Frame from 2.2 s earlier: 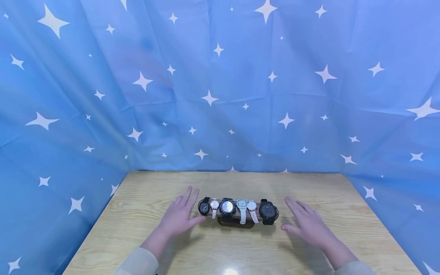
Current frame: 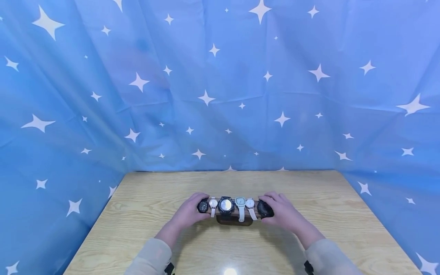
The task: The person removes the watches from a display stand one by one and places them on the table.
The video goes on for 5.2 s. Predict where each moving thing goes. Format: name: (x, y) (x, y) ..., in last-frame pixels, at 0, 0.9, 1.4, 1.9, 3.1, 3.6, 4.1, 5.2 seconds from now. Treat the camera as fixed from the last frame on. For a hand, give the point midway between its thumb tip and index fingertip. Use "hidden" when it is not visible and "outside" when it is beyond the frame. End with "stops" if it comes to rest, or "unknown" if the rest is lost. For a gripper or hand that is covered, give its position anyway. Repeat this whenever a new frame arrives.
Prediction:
large black sports watch: (265, 209) (278, 213) (281, 221) (278, 229) (270, 243) stops
right hand: (266, 209) (279, 213) (284, 221) (283, 230) (280, 243) (280, 237) (280, 222) (257, 204)

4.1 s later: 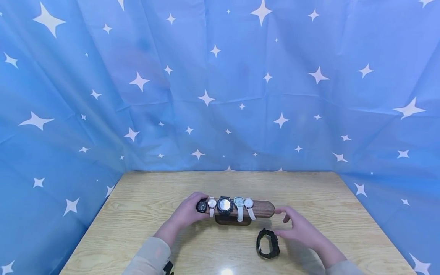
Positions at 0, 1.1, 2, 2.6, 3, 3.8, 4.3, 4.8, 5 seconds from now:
round white watch with pale strap: (249, 205) (249, 205) (251, 206) (255, 206) (255, 206) (263, 207) (268, 207) (272, 208) (275, 208)
right hand: (279, 222) (256, 204) (252, 204) (256, 205) (258, 207) (265, 209) (270, 209) (274, 209) (277, 210)

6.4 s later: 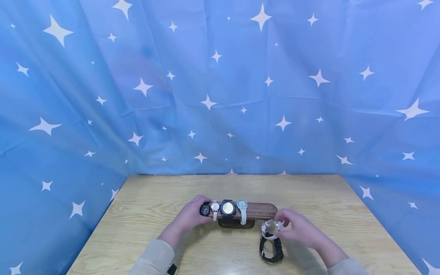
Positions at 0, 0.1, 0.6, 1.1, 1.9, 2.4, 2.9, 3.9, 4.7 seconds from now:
round white watch with pale strap: (272, 228) (270, 230) (258, 233) (250, 239) (246, 246) stops
right hand: (281, 228) (279, 229) (269, 233) (261, 239) (257, 246) (258, 249) (258, 250) (258, 233) (256, 220)

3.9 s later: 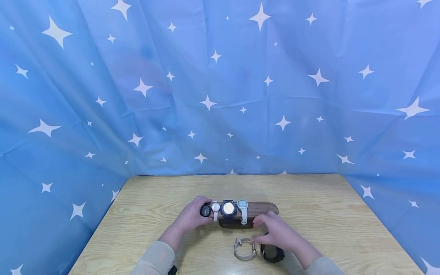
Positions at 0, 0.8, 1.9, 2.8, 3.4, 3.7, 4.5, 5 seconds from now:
mint green square watch: (243, 207) (243, 207) (243, 206) (246, 208) (250, 208) (253, 207) (264, 208) (271, 208)
right hand: (259, 233) (256, 220) (249, 205) (250, 208) (254, 209) (258, 209) (270, 209) (277, 208)

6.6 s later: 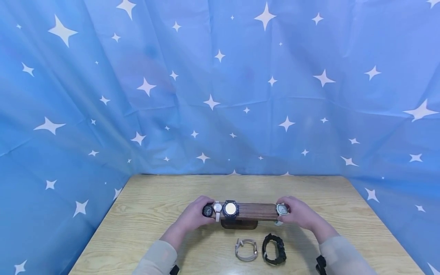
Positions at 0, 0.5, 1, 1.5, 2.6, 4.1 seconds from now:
mint green square watch: (282, 211) (288, 214) (281, 220) (264, 225) (240, 234) (222, 245)
right hand: (283, 213) (289, 214) (283, 221) (269, 226) (247, 234) (234, 247)

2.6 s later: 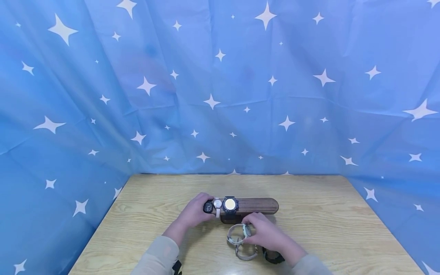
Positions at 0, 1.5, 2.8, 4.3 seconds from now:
mint green square watch: (240, 233) (222, 244) stops
right hand: (247, 233) (234, 246) (250, 217) (258, 205)

